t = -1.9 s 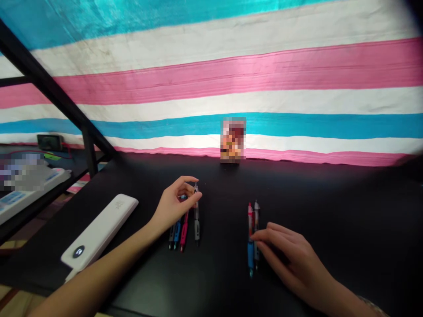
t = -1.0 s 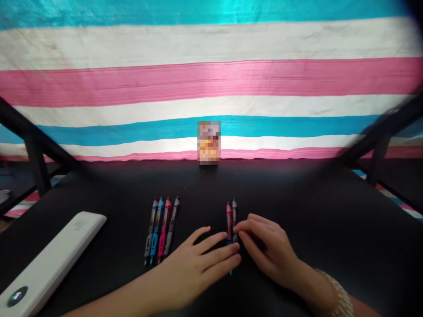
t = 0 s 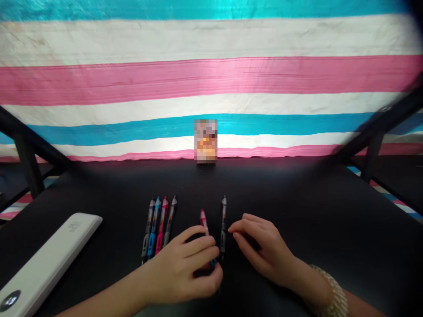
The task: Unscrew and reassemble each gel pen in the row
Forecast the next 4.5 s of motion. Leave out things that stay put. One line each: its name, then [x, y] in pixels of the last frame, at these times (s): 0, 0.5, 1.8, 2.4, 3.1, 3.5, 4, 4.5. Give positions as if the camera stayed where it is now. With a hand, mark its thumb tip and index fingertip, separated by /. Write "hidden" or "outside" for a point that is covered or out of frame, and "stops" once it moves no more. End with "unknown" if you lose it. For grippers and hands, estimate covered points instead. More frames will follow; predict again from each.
red gel pen with blue grip: [208, 238] [191, 246] [212, 225] [214, 229] [211, 227] stops
left hand: [215, 263]/[218, 273] [208, 270]/[219, 259] [186, 227]/[195, 217] [185, 232]/[193, 225] [187, 230]/[194, 225] stops
right hand: [237, 234]/[229, 237] [220, 266]/[223, 267] [240, 222]/[246, 243] [237, 222]/[238, 240] [236, 220]/[236, 233] stops

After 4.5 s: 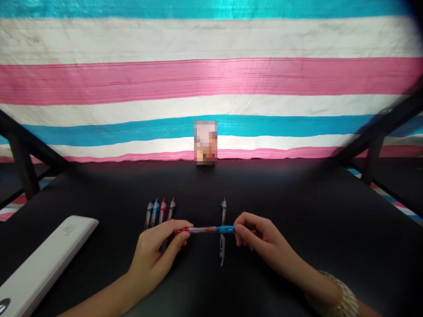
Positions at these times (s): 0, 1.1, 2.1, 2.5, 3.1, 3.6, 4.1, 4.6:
red gel pen with blue grip: [208, 230] [212, 221] [213, 227] [212, 235] [209, 227] [209, 227] [209, 231] [210, 233]
left hand: [184, 232]/[191, 227] [182, 226]/[188, 224] [186, 228]/[193, 226] [190, 235]/[198, 232] [189, 227]/[195, 226] [189, 228]/[196, 227] [190, 228]/[196, 229] [188, 232]/[196, 230]
right hand: [233, 224]/[237, 238] [259, 217]/[264, 219] [243, 226]/[246, 227] [241, 233]/[237, 236] [239, 229]/[235, 225] [240, 228]/[237, 230] [237, 233]/[237, 238] [239, 230]/[246, 249]

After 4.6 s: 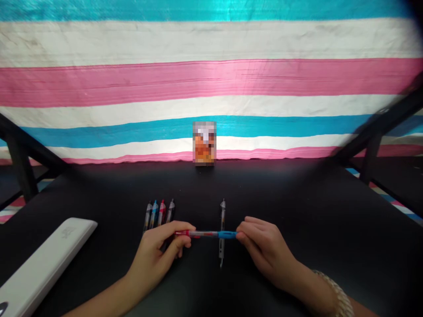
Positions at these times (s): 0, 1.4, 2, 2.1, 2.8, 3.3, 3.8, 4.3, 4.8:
red gel pen with blue grip: [209, 234] [180, 229] [178, 238] [178, 240] [170, 237] [169, 231] [170, 239] [180, 221] [180, 221]
clear gel pen with gray grip: [222, 233] [222, 233] [222, 233] [222, 233] [222, 233] [222, 233] [222, 233] [221, 237] [209, 242]
left hand: [187, 233]/[196, 231] [173, 207]/[170, 191] [177, 210]/[176, 197] [178, 211]/[177, 198] [174, 207]/[173, 196] [178, 202]/[177, 190] [188, 212]/[192, 201] [216, 237]/[226, 234] [210, 242]/[209, 245]
right hand: [238, 230]/[246, 250] [238, 233]/[229, 231] [237, 234]/[228, 232] [237, 234]/[228, 231] [236, 235]/[228, 233] [238, 235]/[229, 234] [240, 230]/[231, 230] [240, 227]/[235, 230] [233, 236]/[233, 247]

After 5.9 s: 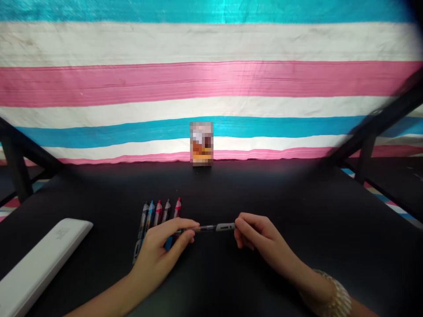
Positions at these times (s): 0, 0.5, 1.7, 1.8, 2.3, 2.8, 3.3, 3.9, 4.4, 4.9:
clear gel pen with gray grip: [207, 228] [207, 229] [206, 224] [208, 222] [209, 220] [210, 221] [207, 228] stops
left hand: [191, 229]/[198, 226] [192, 231]/[199, 228] [189, 225]/[193, 225] [188, 224]/[191, 224] [185, 221]/[189, 222] [185, 220]/[189, 221] [189, 226]/[193, 227] [191, 225]/[194, 229] stops
right hand: [233, 218]/[239, 242] [232, 219]/[237, 237] [236, 220]/[240, 222] [241, 218]/[245, 220] [256, 216]/[261, 217] [254, 217]/[260, 218] [236, 227]/[239, 227] [233, 232]/[236, 244] [237, 231]/[231, 230] [232, 234]/[229, 234]

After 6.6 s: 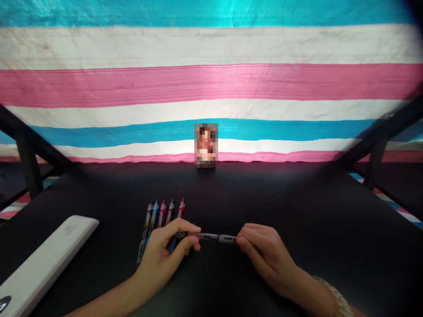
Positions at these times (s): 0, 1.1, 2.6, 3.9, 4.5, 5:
black gel pen with gray grip: [145, 233] [145, 233] [145, 233] [145, 233] [145, 233] [139, 251]
blue gel pen: [152, 225] [152, 225] [152, 225] [152, 225] [152, 225] [144, 255]
red gel pen: [161, 219] [161, 219] [161, 219] [161, 219] [161, 219] [156, 243]
clear gel pen with gray grip: [170, 215] [170, 215] [170, 215] [170, 215] [170, 215] [164, 241]
red gel pen with blue grip: [178, 225] [178, 225] [178, 225] [178, 225] [178, 225] [172, 236]
clear gel pen with gray grip: [210, 237] [198, 233] [192, 249] [184, 227] [179, 232] [178, 232]
left hand: [197, 232]/[200, 232] [189, 213]/[189, 203] [194, 219]/[191, 208] [189, 203]/[187, 193] [193, 209]/[193, 200] [168, 268]/[179, 222]
right hand: [238, 236]/[250, 258] [232, 235]/[226, 242] [233, 236]/[227, 234] stops

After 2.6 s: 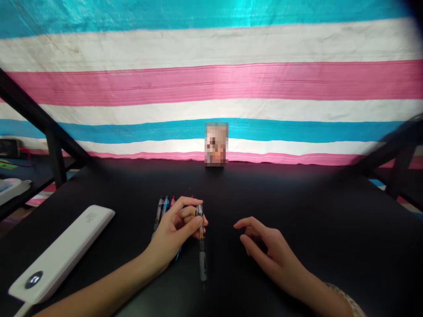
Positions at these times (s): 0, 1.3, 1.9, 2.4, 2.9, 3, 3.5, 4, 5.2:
black gel pen with gray grip: [157, 219] [157, 219] [157, 219] [154, 239] [182, 230] [189, 232] [209, 252] [209, 252] [208, 242]
blue gel pen: [165, 209] [165, 209] [165, 209] [161, 237] [187, 228] [195, 232] [215, 251] [216, 252] [214, 244]
red gel pen: [172, 203] [172, 203] [172, 203] [167, 235] [193, 229] [200, 231] [222, 251] [221, 252] [220, 249]
clear gel pen with gray grip: [183, 206] [183, 206] [183, 206] [175, 237] [199, 232] [206, 234] [230, 254] [228, 254] [226, 250]
red gel pen with blue grip: [178, 252] [178, 252] [178, 252] [183, 232] [204, 231] [210, 233] [235, 252] [234, 252] [232, 250]
clear gel pen with gray grip: [202, 244] [194, 223] [188, 227] [188, 227] [207, 227] [213, 230] [240, 250] stops
left hand: [204, 215]/[201, 204] [200, 199]/[198, 189] [202, 206]/[202, 197] [177, 260]/[189, 218] [203, 259]/[216, 225] [212, 262]/[223, 227] [240, 296]/[252, 245] outside/[247, 257] [217, 267]/[232, 253]
right hand: [242, 235]/[235, 232] [242, 235]/[235, 232] [243, 234]/[235, 231] [244, 235]/[235, 231] [245, 230]/[238, 226] [245, 229]/[238, 225] [248, 223]/[241, 220] [244, 226]/[237, 224] unknown

